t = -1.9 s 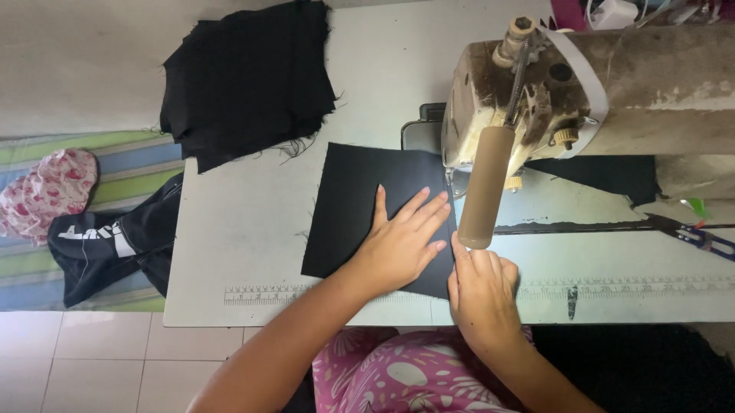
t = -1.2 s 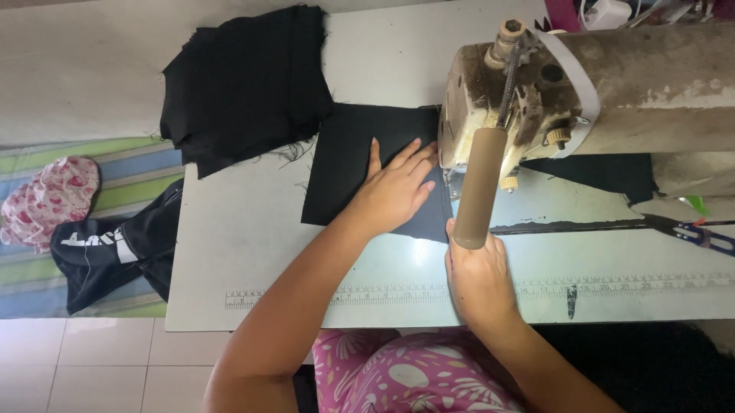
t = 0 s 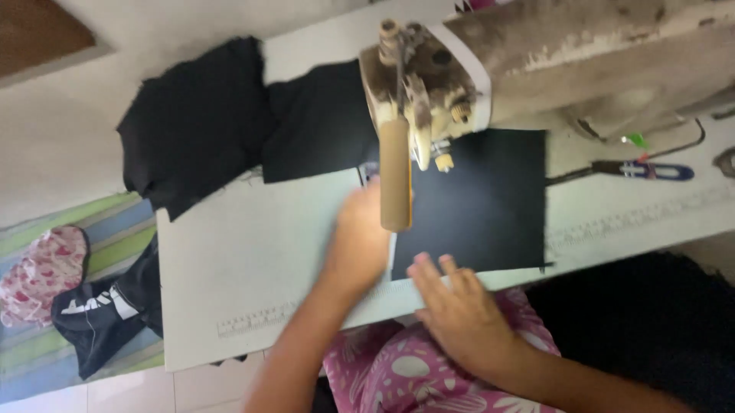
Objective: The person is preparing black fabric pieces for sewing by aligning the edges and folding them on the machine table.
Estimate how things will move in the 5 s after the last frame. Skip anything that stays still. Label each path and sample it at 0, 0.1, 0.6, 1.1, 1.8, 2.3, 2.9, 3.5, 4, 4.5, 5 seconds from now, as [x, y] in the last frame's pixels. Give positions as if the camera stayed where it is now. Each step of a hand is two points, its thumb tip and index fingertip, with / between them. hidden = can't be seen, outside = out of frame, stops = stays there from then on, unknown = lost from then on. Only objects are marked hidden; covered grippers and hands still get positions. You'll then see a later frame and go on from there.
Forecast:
black fabric piece: [473, 204] [463, 224] [442, 234] [353, 292] [358, 260] [358, 258] [359, 263] [353, 257] [349, 247] [341, 219] [329, 179]
left hand: [402, 199]/[406, 203] [439, 272]/[447, 234] [425, 299]/[425, 257] [357, 208]/[345, 197] [390, 188]/[373, 162] [388, 190]/[374, 169] [404, 233]/[396, 190] [402, 209]/[394, 179] [407, 250]/[407, 217] [395, 211]/[394, 182] [382, 170]/[385, 146]
right hand: [418, 313]/[412, 270] [413, 333]/[403, 312] [484, 318]/[483, 268] [426, 294]/[425, 267] [437, 266]/[419, 243] [440, 269]/[435, 274] [438, 280]/[422, 250] [432, 266]/[417, 243] [434, 273]/[419, 244] [426, 252]/[412, 222] [406, 219]/[408, 205]

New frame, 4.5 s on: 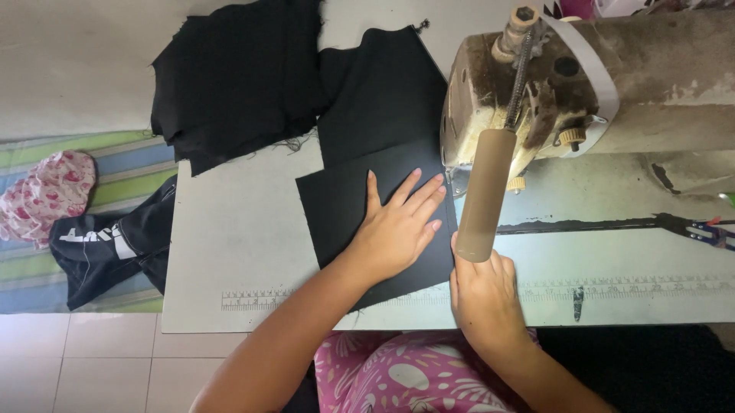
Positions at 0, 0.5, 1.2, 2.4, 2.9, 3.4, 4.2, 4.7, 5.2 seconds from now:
black fabric piece: [379, 94] [379, 94] [378, 29] [383, 239] [388, 288] [389, 270] [392, 250] [355, 220] [345, 184]
black fabric piece: [379, 218] [375, 173] [368, 141] [427, 363] [431, 362] [431, 362] [431, 362] [463, 323] [447, 303]
left hand: [439, 223]/[444, 191] [432, 175]/[440, 149] [389, 79]/[393, 55] [441, 224]/[446, 181] [453, 258]/[456, 214] [449, 242]/[455, 204] [441, 275]/[455, 252] [434, 227]/[440, 199] [440, 181]/[434, 158]
right hand: [460, 271]/[452, 237] [451, 234]/[453, 218] [483, 267]/[475, 260] [448, 308]/[431, 296] [488, 333]/[451, 317] [500, 324]/[457, 301] [500, 316]/[463, 307] [504, 295]/[455, 264] [504, 243]/[460, 216]

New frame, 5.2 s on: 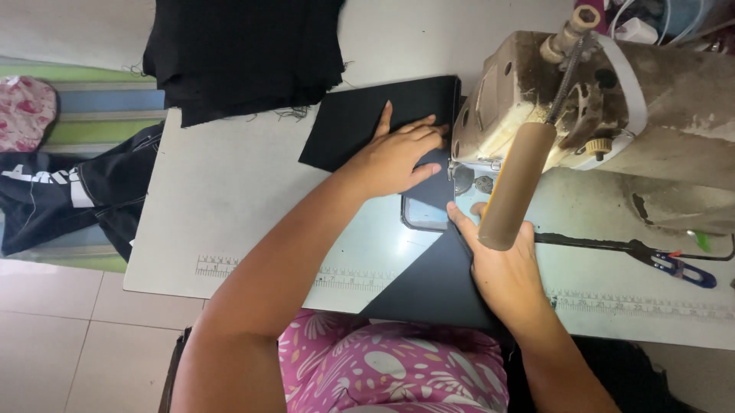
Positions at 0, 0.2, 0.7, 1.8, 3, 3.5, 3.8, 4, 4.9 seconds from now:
black fabric piece: [385, 135] [394, 119] [441, 85] stops
black fabric piece: [434, 287] [435, 280] [393, 273] [386, 259] [379, 235] [379, 217] [380, 197] [381, 179] [390, 127]
left hand: [441, 171]/[437, 148] [442, 156]/[440, 137] [454, 254]/[459, 214] [440, 224]/[455, 189] [431, 265]/[445, 229] [432, 257]/[440, 220] [433, 235]/[441, 199] [435, 214]/[443, 182] [440, 149]/[443, 126]
right hand: [495, 238]/[457, 207] [492, 229]/[458, 192] [454, 273]/[454, 256] [441, 270]/[445, 243] [483, 313]/[449, 281] [480, 300]/[447, 267] [482, 290]/[448, 249] [481, 267]/[449, 230] [628, 270]/[632, 232]

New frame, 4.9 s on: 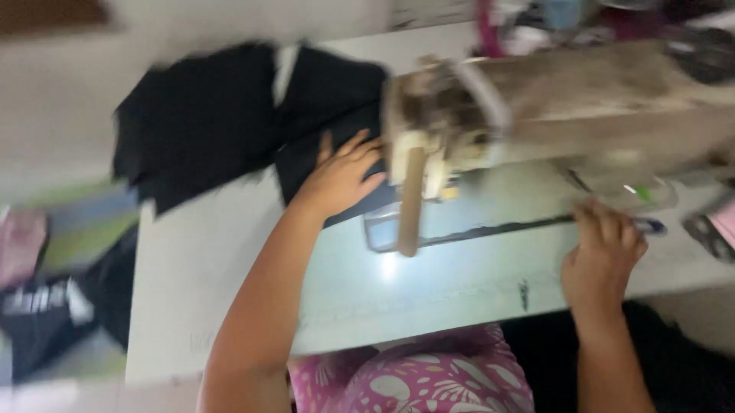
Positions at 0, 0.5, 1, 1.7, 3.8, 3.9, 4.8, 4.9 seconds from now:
black fabric piece: [331, 86] hidden hidden [301, 128] outside outside hidden hidden
black fabric piece: [335, 172] hidden hidden [332, 251] outside outside hidden hidden
blue-handled thread snips: [632, 224] [629, 227] [544, 235] [418, 202] hidden hidden hidden hidden
right hand: [584, 240]/[575, 206] [618, 233]/[627, 230] [546, 240]/[541, 234] [405, 214]/[416, 212] unknown

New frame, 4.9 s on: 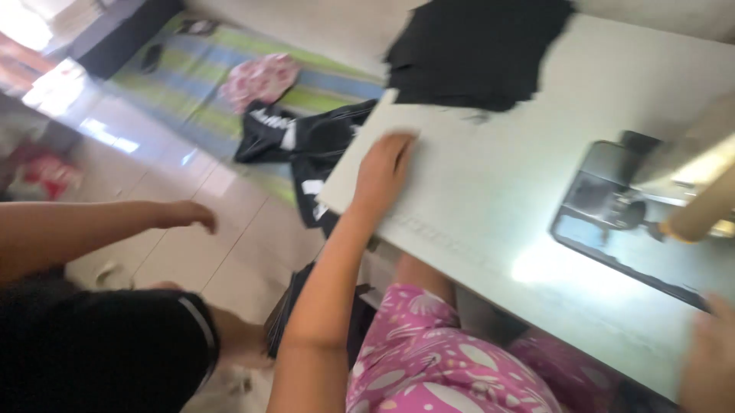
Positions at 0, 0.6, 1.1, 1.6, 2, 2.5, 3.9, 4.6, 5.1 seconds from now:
black fabric piece: hidden [477, 61] [518, 199] [528, 245] [508, 281] [510, 241] [511, 236] [513, 226] [525, 200]
left hand: [409, 149]/[414, 138] [493, 68]/[483, 61] [531, 225]/[545, 203] [540, 333]/[560, 296] [542, 238]/[550, 233] [615, 229]/[612, 205] [582, 243]/[607, 224] [568, 276]/[595, 253] [583, 248]/[604, 222]
right hand: [667, 298]/[675, 278] [662, 325]/[669, 305] [664, 320]/[674, 298] [656, 333]/[653, 312] [555, 315]/[569, 280] [570, 291]/[590, 271] [563, 319]/[582, 284] [568, 314]/[583, 278] [573, 296]/[590, 262]

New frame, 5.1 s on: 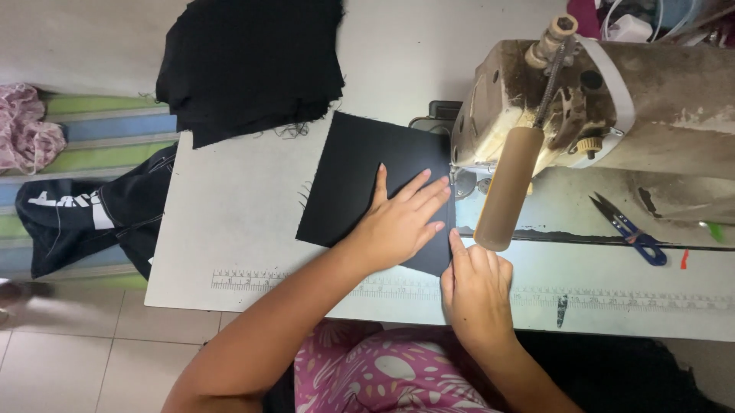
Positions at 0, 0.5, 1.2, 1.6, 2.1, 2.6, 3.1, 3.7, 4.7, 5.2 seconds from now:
black fabric piece: [379, 193] [380, 158] [387, 111] [390, 102] stops
black fabric piece: hidden hidden hidden hidden [261, 54] [263, 47] [380, 223] [403, 264] [396, 254] [404, 257]
left hand: [442, 225]/[448, 193] [442, 186]/[446, 159] [443, 131]/[445, 110] [325, 60]/[326, 47] [304, 68]/[299, 60] [289, 54]/[283, 63] [422, 327]/[415, 288] [435, 208]/[424, 193] [433, 195]/[430, 170] [397, 219]/[389, 211]
right hand: [453, 269]/[453, 233] [457, 245]/[454, 223] [459, 229]/[457, 193] [472, 236]/[470, 205] [465, 232]/[464, 205] [466, 237]/[466, 239] [506, 247]/[491, 231] [441, 280]/[459, 247] [457, 279]/[450, 273] [463, 271]/[457, 248]

